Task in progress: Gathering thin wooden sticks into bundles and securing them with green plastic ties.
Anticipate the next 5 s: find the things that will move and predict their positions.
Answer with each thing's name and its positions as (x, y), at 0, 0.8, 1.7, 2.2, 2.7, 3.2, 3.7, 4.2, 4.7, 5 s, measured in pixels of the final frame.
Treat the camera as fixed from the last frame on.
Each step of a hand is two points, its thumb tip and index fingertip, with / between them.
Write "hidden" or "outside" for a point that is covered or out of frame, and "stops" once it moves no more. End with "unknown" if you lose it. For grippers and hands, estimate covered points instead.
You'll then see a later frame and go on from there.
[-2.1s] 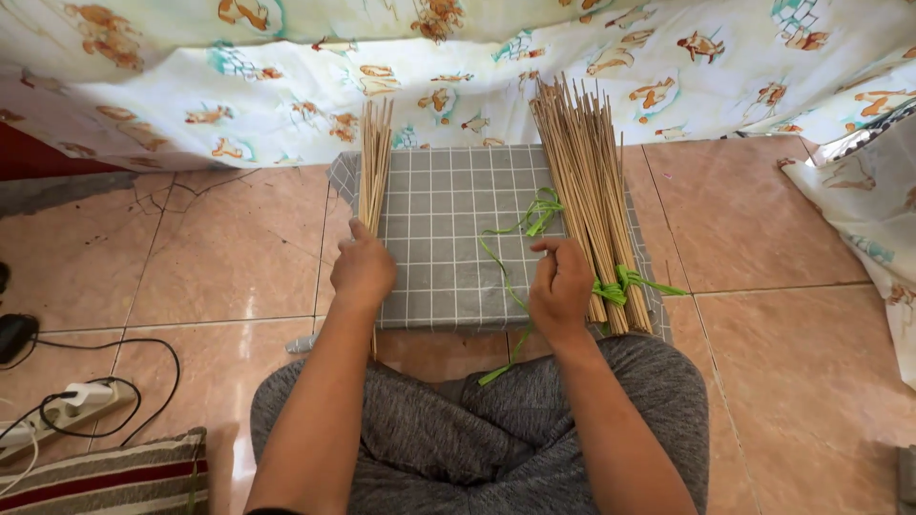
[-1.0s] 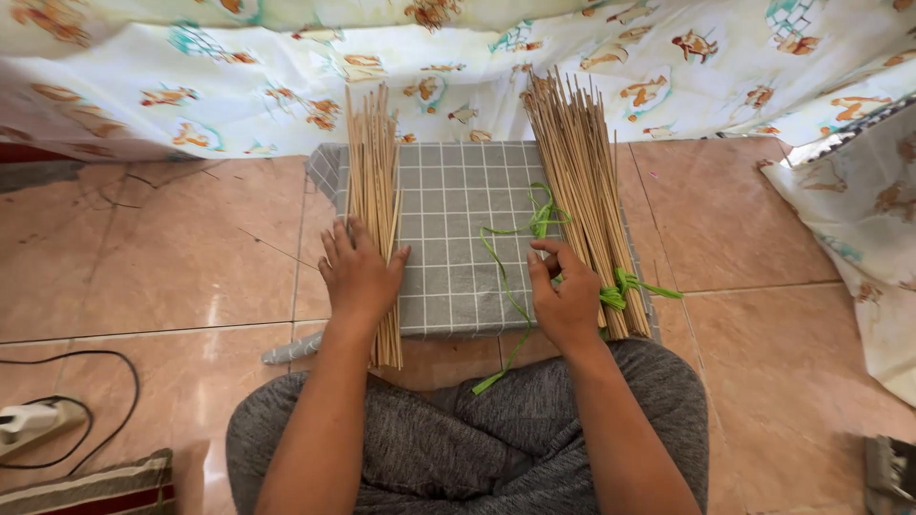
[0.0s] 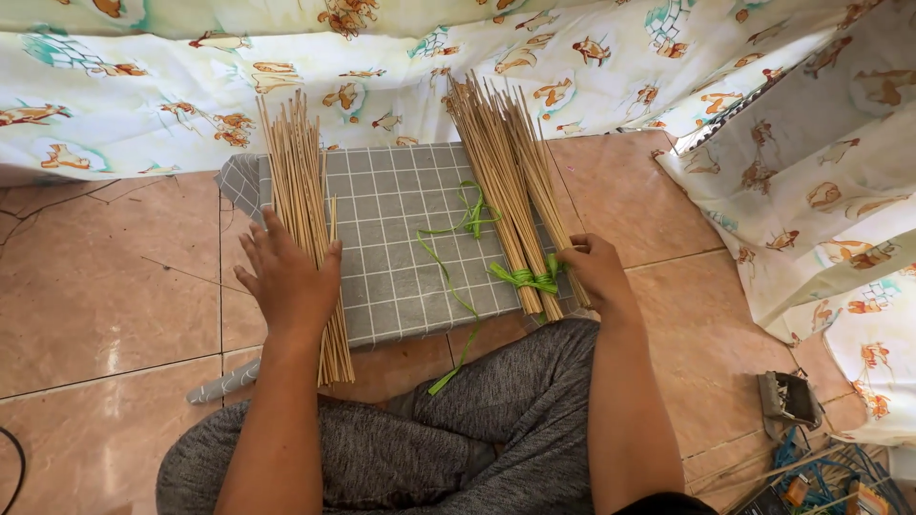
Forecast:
bundle of thin wooden sticks: (545, 197) (576, 162) (372, 208) (332, 206) (339, 208) (345, 212) (296, 224) (329, 214) (135, 238) (333, 307)
green plastic tie: (581, 266) (611, 263) (450, 331) (440, 312) (431, 319) (425, 319) (417, 318) (450, 372) (475, 337) (492, 310)
left hand: (335, 244)/(264, 212) (340, 236)/(263, 199) (457, 278)/(456, 241) (415, 264)/(418, 267) (413, 268)/(415, 271) (406, 267)/(411, 274) (345, 232)/(362, 283) (410, 254)/(411, 294) (234, 263)/(244, 269) (338, 354)/(348, 342)
right hand: (558, 255)/(571, 241) (593, 261)/(623, 224) (466, 317)/(444, 282) (469, 303)/(463, 294) (464, 308)/(450, 300) (449, 310)/(442, 305) (565, 256)/(498, 277) (422, 327)/(400, 318) (462, 333)/(455, 337) (475, 307)/(468, 306)

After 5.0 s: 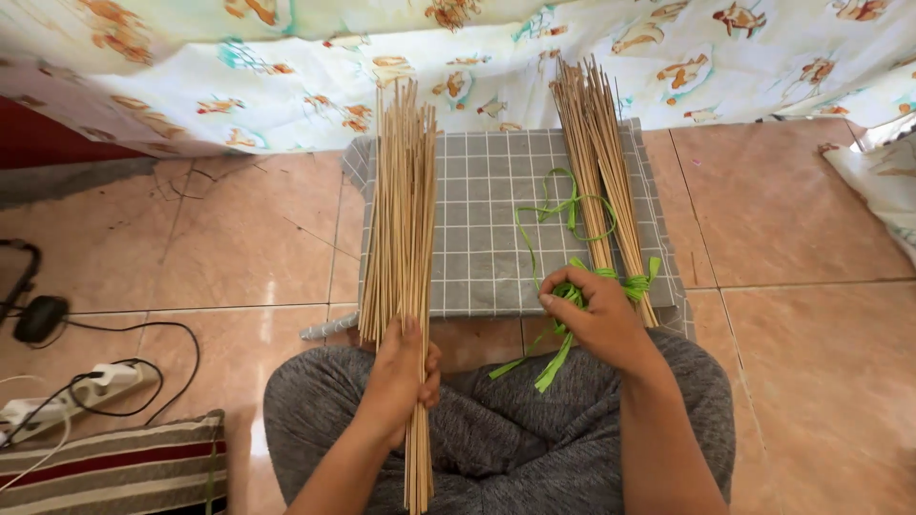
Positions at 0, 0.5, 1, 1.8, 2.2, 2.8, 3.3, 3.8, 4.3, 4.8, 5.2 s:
bundle of thin wooden sticks: (414, 279) (387, 193) (403, 196) (407, 220) hidden hidden hidden hidden hidden hidden hidden
bundle of thin wooden sticks: (614, 193) (614, 193) (614, 193) (614, 193) (614, 193) (614, 193) (614, 193) (620, 200) (649, 160) (598, 194) (436, 203)
green plastic tie: (563, 308) (583, 324) (578, 326) (569, 319) (535, 306) (518, 260) (424, 200) stops
green plastic tie: (638, 285) (638, 285) (638, 285) (638, 285) (638, 285) (638, 285) (638, 285) (642, 297) (642, 308) (641, 322) (535, 338)
left hand: (414, 321)/(427, 314) (393, 214)/(369, 219) (410, 230)/(379, 220) (416, 226)/(369, 218) (428, 229)/(380, 210) (427, 222)/(371, 203) (431, 226)/(376, 196) (434, 228)/(383, 202) (435, 223)/(389, 202) (431, 222)/(384, 199) (497, 260)/(500, 223)
right hand: (548, 302)/(542, 300) (552, 301)/(542, 298) (546, 305)/(536, 301) (542, 306)/(536, 303) (536, 304)/(531, 301) (580, 256)/(579, 243) (537, 229)/(545, 214) (630, 258)/(656, 224) (661, 256)/(684, 201) (626, 273)/(643, 218) (509, 312)/(517, 243)

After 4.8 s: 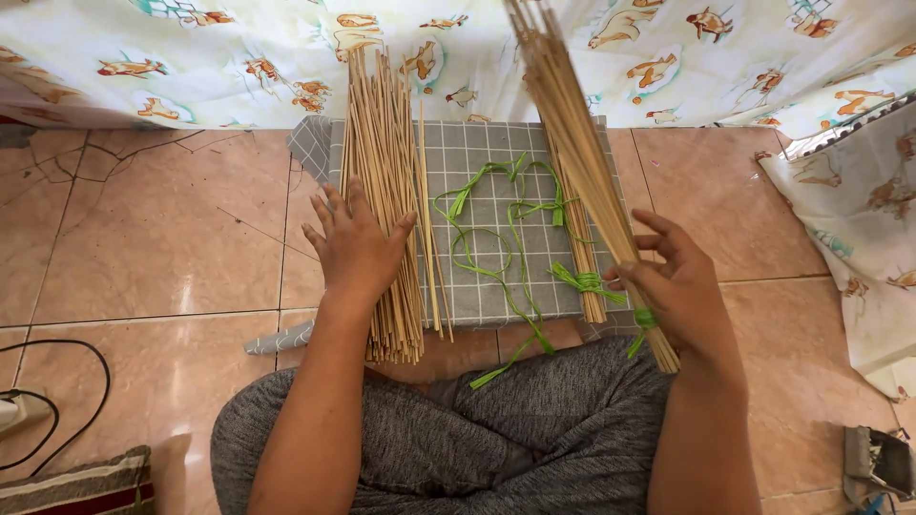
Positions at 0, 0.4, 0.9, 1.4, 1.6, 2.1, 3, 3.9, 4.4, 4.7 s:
bundle of thin wooden sticks: (594, 186) (427, 192) (338, 181) (352, 193) (368, 196) (367, 197) (391, 202) (366, 192) (215, 185) (222, 191)
green plastic tie: (643, 320) (551, 347) (510, 287) (458, 305) (457, 309) (451, 309) (453, 317) (476, 321) (506, 345) (560, 230)
left hand: (411, 213)/(351, 184) (506, 261)/(500, 217) (437, 214)/(430, 184) (411, 203)/(408, 200) (422, 202)/(418, 197) (409, 199)/(415, 188) (428, 209)/(429, 203) (385, 192)/(408, 223) (257, 181)/(288, 211) (269, 202)/(303, 230)
right hand: (625, 270)/(639, 212) (515, 318)/(521, 240) (499, 310)/(506, 261) (489, 303)/(487, 299) (481, 301)/(478, 307) (479, 307)/(476, 309) (480, 317)/(473, 320) (562, 237)/(487, 246) (479, 337)/(468, 332) (545, 212)/(554, 183)

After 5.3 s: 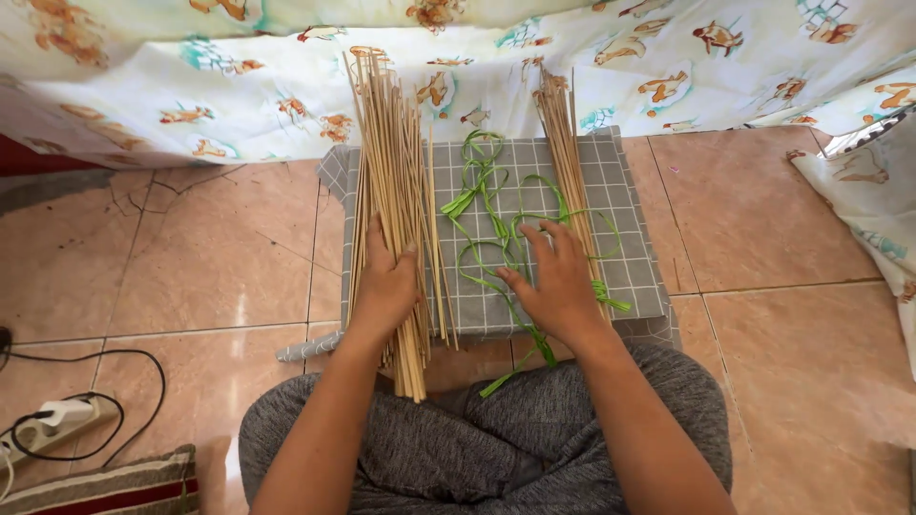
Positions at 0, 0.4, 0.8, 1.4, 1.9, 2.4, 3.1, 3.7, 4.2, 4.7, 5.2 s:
bundle of thin wooden sticks: (392, 229) (389, 192) (394, 206) (405, 221) hidden hidden hidden hidden hidden hidden hidden
left hand: (407, 246)/(375, 218) (402, 240)/(376, 197) (404, 243)/(388, 198) (433, 252)/(400, 210) (373, 293)/(358, 276) (261, 304)/(249, 316) (364, 262)/(357, 255) (385, 243)/(364, 237) (421, 231)/(374, 208) (428, 241)/(384, 208) (427, 240)/(385, 207)
right hand: (502, 270)/(525, 229) (508, 271)/(526, 226) (508, 277)/(523, 228) (506, 287)/(515, 242) (507, 289)/(512, 246) (505, 292)/(514, 248) (502, 293)/(510, 250) (520, 283)/(528, 242) (603, 257)/(609, 244) (591, 244)/(595, 236) (594, 235)/(598, 232)

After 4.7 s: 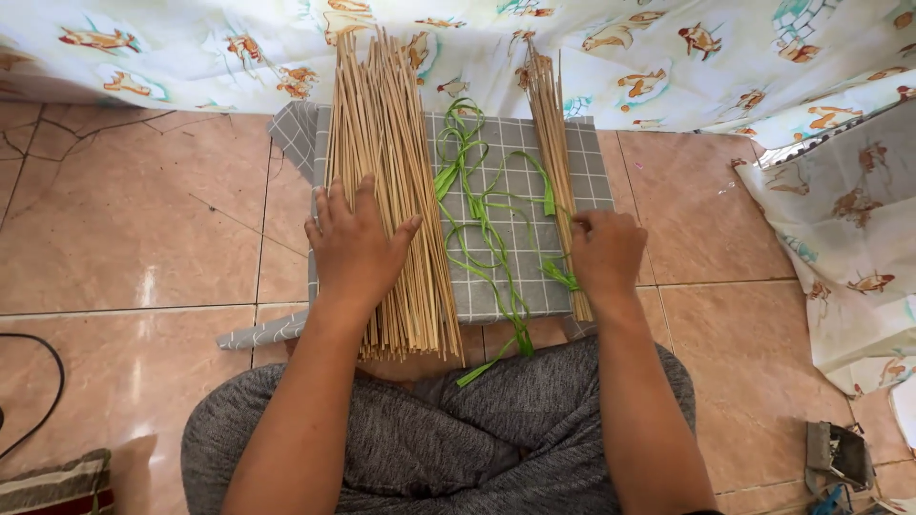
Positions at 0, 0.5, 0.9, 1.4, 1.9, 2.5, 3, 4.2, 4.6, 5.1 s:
bundle of thin wooden sticks: (560, 180) (560, 180) (560, 180) (558, 181) (561, 186) (590, 184) (418, 167) (391, 180) (344, 177) (396, 182)
green plastic tie: (563, 275) (563, 275) (563, 275) (606, 294) (565, 273) (606, 293) (517, 308) (462, 306) (442, 296) (485, 329)
left hand: (417, 217)/(366, 177) (416, 215)/(369, 177) (412, 218)/(372, 185) (408, 220)/(372, 184) (398, 211)/(369, 178) (410, 210)/(404, 192) (506, 221)/(505, 200) (433, 196)/(437, 195) (378, 181)/(396, 184) (453, 205)/(468, 221)
right hand: (573, 228)/(576, 221) (578, 219)/(581, 217) (573, 216)/(590, 203) (531, 227)/(530, 215) (566, 258)/(588, 218) (611, 272)/(627, 232) (552, 253)/(507, 242) (497, 310)/(496, 315) (585, 272)/(509, 276) (469, 305)/(447, 282)

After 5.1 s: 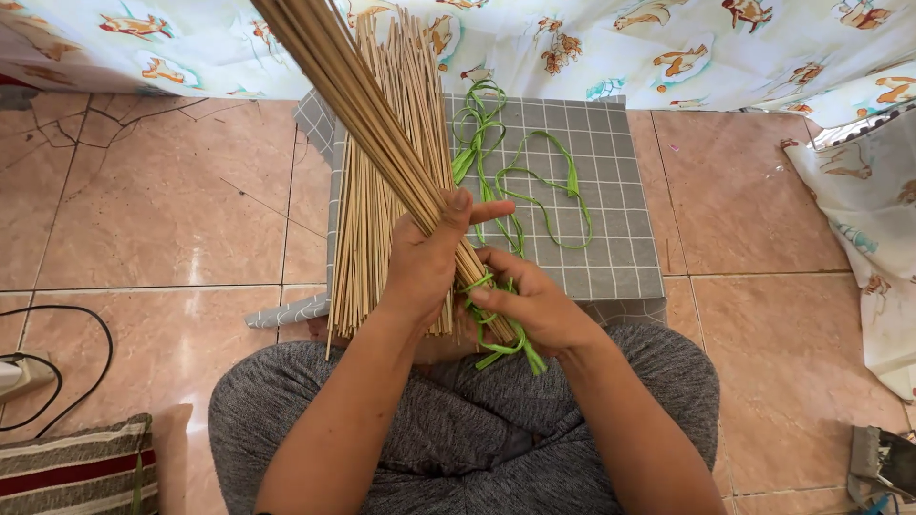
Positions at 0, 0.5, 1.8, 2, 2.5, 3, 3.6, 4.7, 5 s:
bundle of thin wooden sticks: (404, 169) (229, 148) (389, 160) (388, 157) (394, 175) hidden hidden hidden hidden
green plastic tie: (494, 318) (591, 230) (561, 196) (561, 196) (561, 196) (561, 196) (561, 196) (548, 181) (557, 171)
left hand: (458, 191)/(475, 208) (312, 186)/(333, 192) (396, 211)/(361, 158) (399, 208)/(365, 160) (414, 196)/(364, 169) (421, 197)/(370, 176) (414, 201)/(375, 185) (432, 204)/(376, 159) (427, 196)/(362, 151)
right hand: (477, 293)/(456, 269) (568, 229)/(570, 215) (541, 211)/(565, 186) (540, 212)/(565, 186) (542, 214)/(565, 190) (538, 215)/(562, 190) (533, 214)/(561, 189) (516, 221)/(530, 195) (530, 219)/(555, 185)

